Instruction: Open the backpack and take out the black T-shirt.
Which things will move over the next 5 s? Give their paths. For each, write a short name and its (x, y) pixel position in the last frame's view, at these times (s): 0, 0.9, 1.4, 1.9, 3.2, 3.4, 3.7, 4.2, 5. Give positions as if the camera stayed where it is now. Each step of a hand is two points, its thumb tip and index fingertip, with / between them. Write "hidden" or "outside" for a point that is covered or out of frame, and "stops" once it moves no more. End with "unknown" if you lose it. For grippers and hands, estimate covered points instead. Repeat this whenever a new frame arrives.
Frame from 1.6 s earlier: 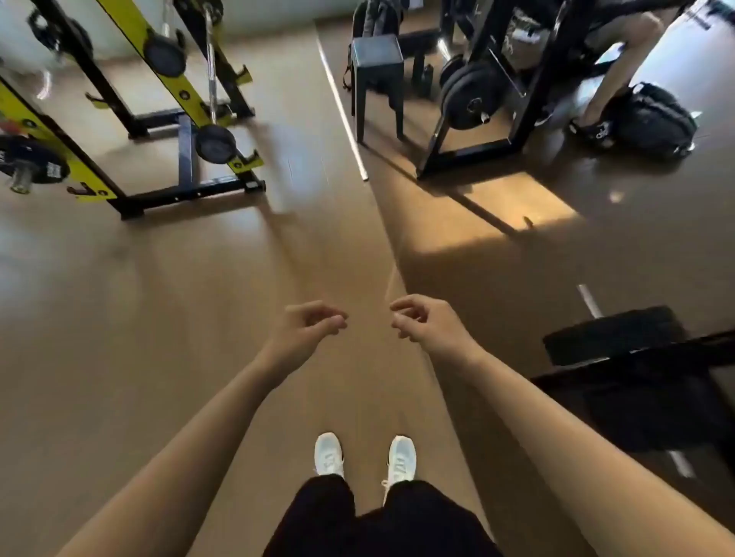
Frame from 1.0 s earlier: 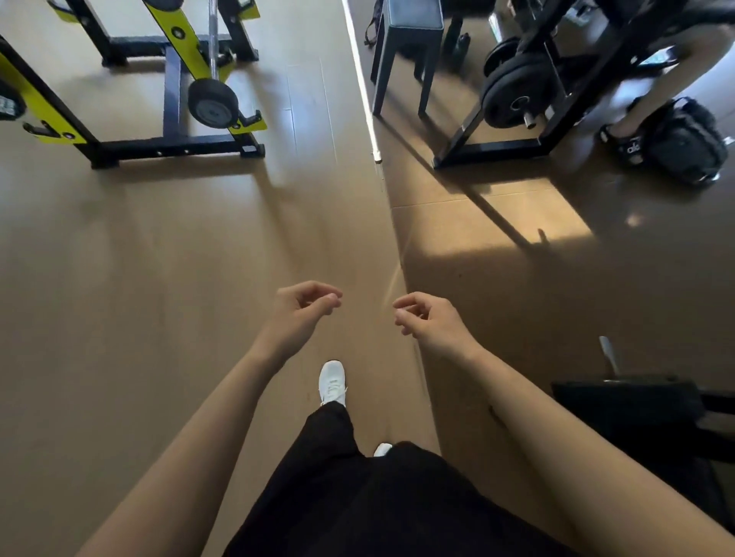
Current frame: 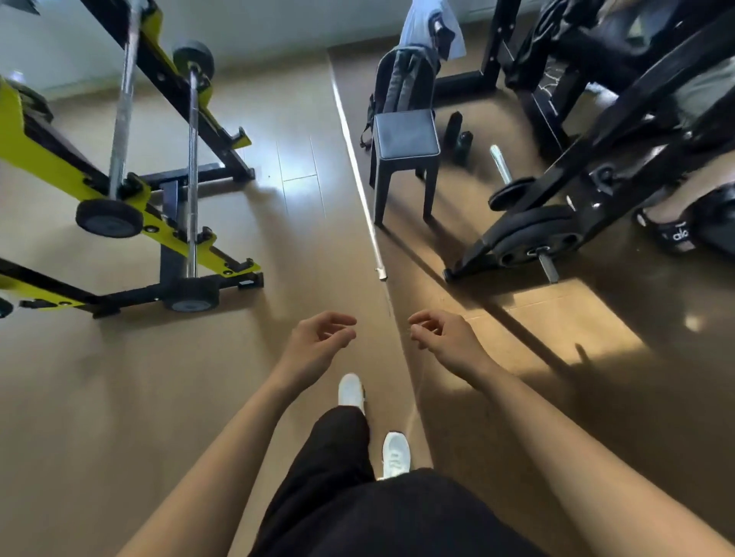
gray and black backpack: (403, 80) (403, 80) (403, 80) (403, 80) (403, 80) (405, 83) (406, 86) (394, 97) (392, 110)
left hand: (352, 331)/(357, 324) (389, 111)/(392, 115) (397, 39)/(399, 38) outside (406, 77)/(407, 56) (411, 65)/(410, 39) (402, 80)/(407, 78) (392, 101)/(393, 98) (384, 95)/(391, 90)
right hand: (414, 328)/(410, 324) (429, 126)/(427, 126) (441, 54)/(440, 51) (419, 1)/outside (425, 65)/(427, 63) (430, 62)/(432, 58) (420, 69)/(423, 60) (410, 85)/(411, 84) (420, 80)/(414, 68)

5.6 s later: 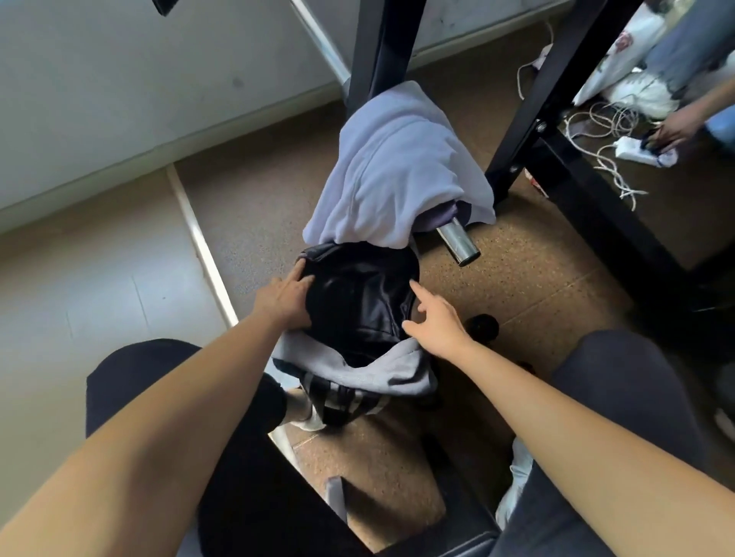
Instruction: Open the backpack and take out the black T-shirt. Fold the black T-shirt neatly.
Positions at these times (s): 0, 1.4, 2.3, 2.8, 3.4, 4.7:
gray and black backpack: (356, 333) (411, 387) (408, 312) stops
black T-shirt with blue print: hidden outside (445, 390) (367, 358) (400, 196) (370, 387)
left hand: (309, 323)/(314, 275) (479, 406)/(452, 394) (372, 331)/(399, 339) (262, 313)/(286, 324) outside (322, 354)/(322, 357)
right hand: (407, 321)/(412, 279) outside (492, 383)/(487, 352) (424, 348)/(419, 293) outside (441, 387)/(438, 382)

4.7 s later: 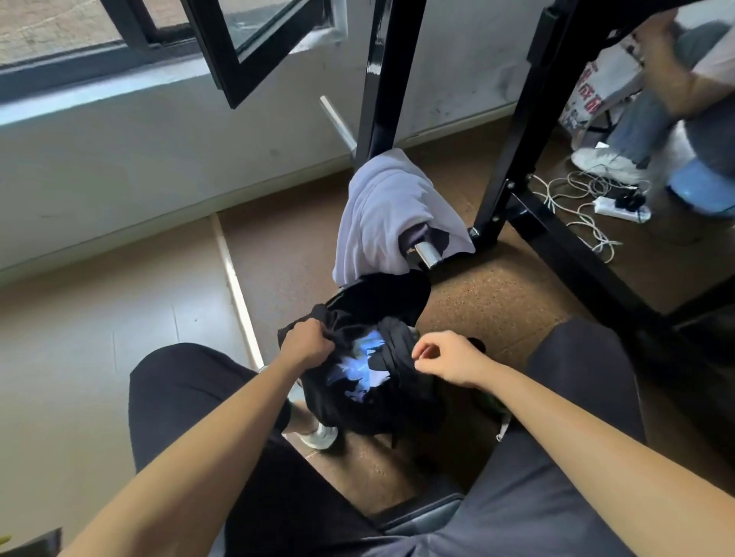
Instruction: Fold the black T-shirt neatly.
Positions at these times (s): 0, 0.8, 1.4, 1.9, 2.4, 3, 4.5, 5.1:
black T-shirt with blue print: (362, 370) (364, 368) (375, 377) (355, 357) (363, 354) (346, 356) (341, 318) (317, 360)
left hand: (325, 347)/(325, 349) (331, 346)/(319, 354) (339, 339)/(338, 330) (306, 291)/(298, 293) (309, 293)/(290, 292) (270, 301)/(269, 294) (189, 213)/(172, 219) (169, 266)/(125, 306)
right hand: (417, 368)/(415, 364) (404, 349)/(407, 344) (441, 381)/(429, 355) (410, 397)/(422, 381) (376, 308)/(358, 255) (405, 267)/(425, 267) (462, 190)/(432, 182) (464, 219)/(447, 207)

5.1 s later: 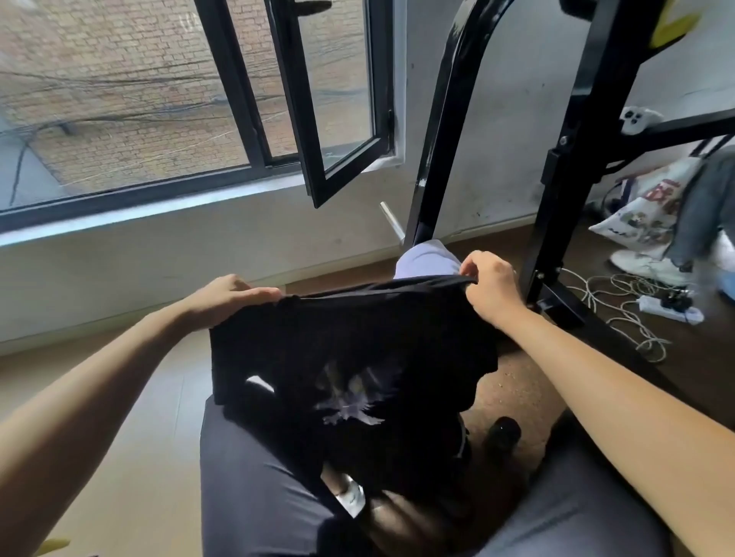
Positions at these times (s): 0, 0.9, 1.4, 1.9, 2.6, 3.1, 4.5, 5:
black T-shirt with blue print: (362, 379) (340, 351) (318, 329) (388, 340) (408, 326) (397, 318) (390, 320) (407, 322)
left hand: (281, 294)/(245, 320) (218, 228)/(227, 247) (196, 249)/(202, 261) (274, 243)/(274, 245) (360, 223)/(351, 238) (366, 222)/(358, 243) (311, 258)/(299, 252) (384, 299)/(369, 300)
right hand: (481, 287)/(467, 277) (413, 303)/(418, 283) (425, 192)/(418, 203) (498, 246)/(498, 251) (512, 245)/(512, 251) (371, 251)/(380, 224) (386, 222)/(385, 221) (387, 223)/(381, 227)

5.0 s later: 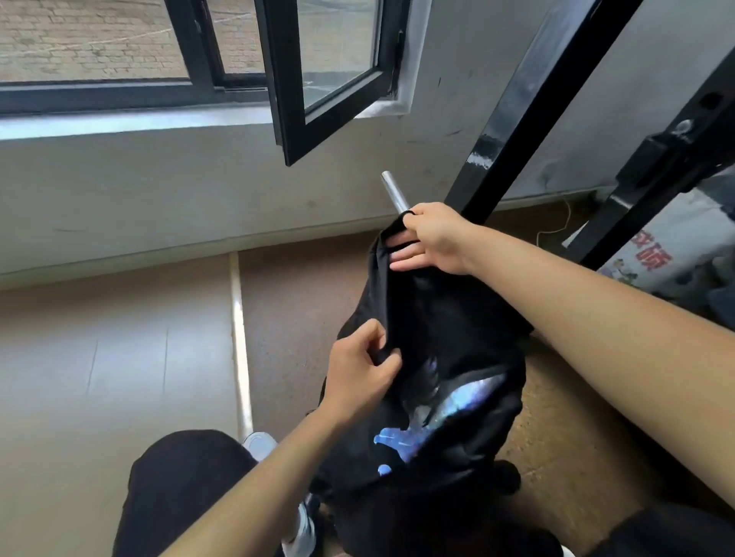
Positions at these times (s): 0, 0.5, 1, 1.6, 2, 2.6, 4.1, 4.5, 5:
black T-shirt with blue print: (431, 396) (423, 386) (428, 385) (424, 391) (443, 403) (441, 406) (450, 415) (441, 411) (435, 401)
left hand: (395, 353)/(373, 356) (378, 310)/(390, 296) (401, 270)/(397, 263) (410, 249)/(399, 258) (414, 259)/(414, 265) (408, 266)/(408, 273) (393, 284)/(392, 286) (386, 284)/(384, 286) (386, 281)/(384, 281)
right hand: (408, 224)/(395, 227) (407, 251)/(405, 223) (457, 248)/(446, 218) (522, 356)/(498, 359) (583, 383)/(574, 378) (524, 351)/(535, 335) (512, 372)/(500, 359) (469, 318)/(464, 314) (523, 311)/(521, 323)

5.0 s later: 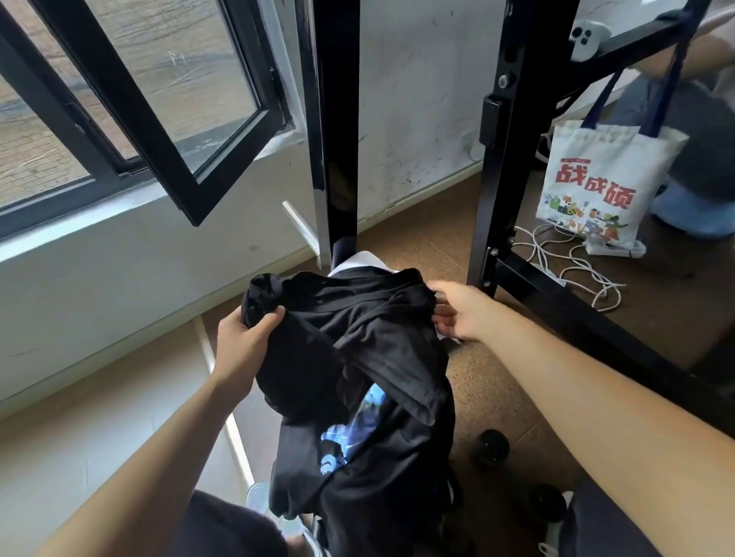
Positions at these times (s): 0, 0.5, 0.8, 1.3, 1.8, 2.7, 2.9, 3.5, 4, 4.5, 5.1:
black T-shirt with blue print: (362, 402) (357, 393) (358, 402) (354, 398) (267, 424) (2, 395) outside (25, 413) (117, 416) (147, 424) (131, 488)
left hand: (280, 308)/(279, 308) (249, 278)/(253, 280) (261, 271)/(271, 281) (256, 299)/(263, 286) (29, 273)/(5, 268) outside outside outside outside outside (68, 342)/(93, 321)
right hand: (425, 290)/(429, 301) (445, 256)/(430, 244) (423, 293)/(440, 248) (420, 287)/(417, 277) (336, 243)/(289, 217) outside outside (94, 221)/(111, 203) (162, 253)/(196, 251) (157, 259)/(184, 275) (69, 382)/(104, 327)

